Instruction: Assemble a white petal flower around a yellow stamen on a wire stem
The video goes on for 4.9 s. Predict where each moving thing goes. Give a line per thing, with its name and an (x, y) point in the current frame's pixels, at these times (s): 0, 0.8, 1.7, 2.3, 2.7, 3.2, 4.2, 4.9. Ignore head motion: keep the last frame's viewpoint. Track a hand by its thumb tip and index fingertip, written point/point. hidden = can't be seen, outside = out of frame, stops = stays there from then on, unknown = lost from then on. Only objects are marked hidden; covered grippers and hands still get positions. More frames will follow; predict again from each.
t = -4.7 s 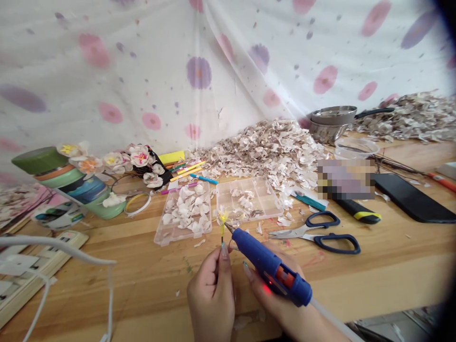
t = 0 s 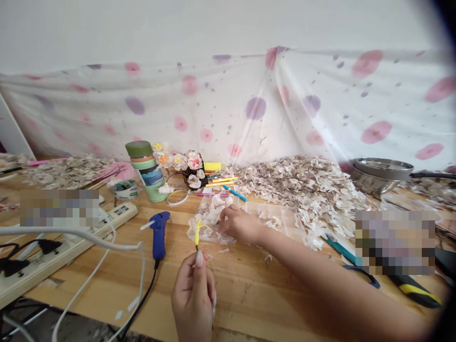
wire flower stem with yellow stamen: (197, 238) (196, 237) (227, 231) (226, 231) (233, 234) (240, 232) (279, 271) (280, 272)
white petal: hidden hidden (237, 248) (242, 252) (244, 251) (250, 248) (286, 257) (283, 258)
left hand: (202, 251)/(208, 260) (202, 250)/(207, 258) (234, 244)/(233, 253) (237, 245)/(234, 260) (249, 251)/(242, 251) (250, 247)/(248, 264) (282, 288)/(271, 314) (285, 288)/(272, 314)
right hand: (226, 232)/(220, 235) (219, 232)/(220, 230) (238, 252)/(240, 248) (250, 257)/(245, 251) (247, 254)/(254, 266) (255, 254)/(262, 263) (286, 255)/(296, 264) (280, 254)/(288, 263)

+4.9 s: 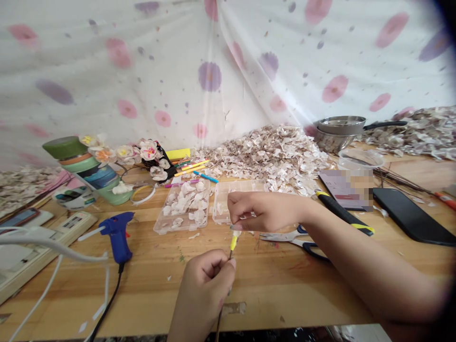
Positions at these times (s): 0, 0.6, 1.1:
wire flower stem with yellow stamen: (233, 245) (233, 245) (209, 238)
left hand: (237, 259)/(223, 286) (235, 258)/(223, 285) (211, 253)/(215, 287)
right hand: (233, 229)/(241, 235) (235, 225)/(239, 226) (231, 240)/(218, 235)

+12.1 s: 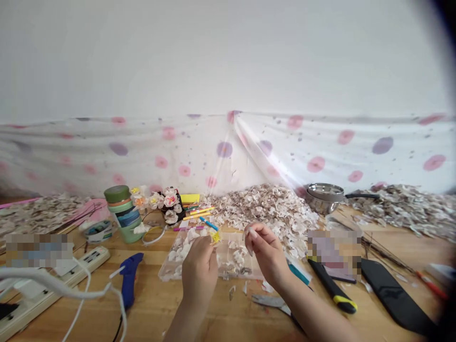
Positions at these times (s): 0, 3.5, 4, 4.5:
wire flower stem with yellow stamen: (214, 240) (281, 183) (276, 184) (278, 189)
right hand: (251, 231)/(248, 237) (286, 202)/(275, 211) (284, 204)/(275, 212) (279, 204)/(269, 213)

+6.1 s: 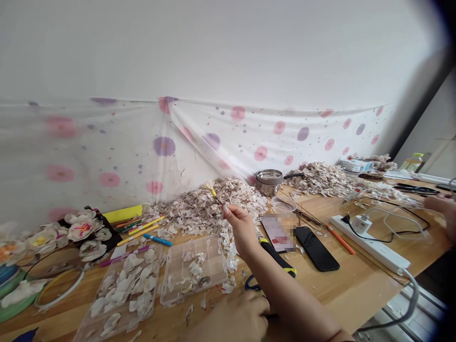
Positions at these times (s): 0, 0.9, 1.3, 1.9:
wire flower stem with yellow stamen: (215, 196) (188, 250) (193, 229) (189, 232)
left hand: (278, 332)/(278, 316) (194, 246)/(201, 236) (197, 233)/(197, 241) (198, 233)/(200, 255)
right hand: (223, 208)/(223, 215) (201, 240)/(203, 237) (194, 244)/(194, 254) (205, 256)/(198, 223)

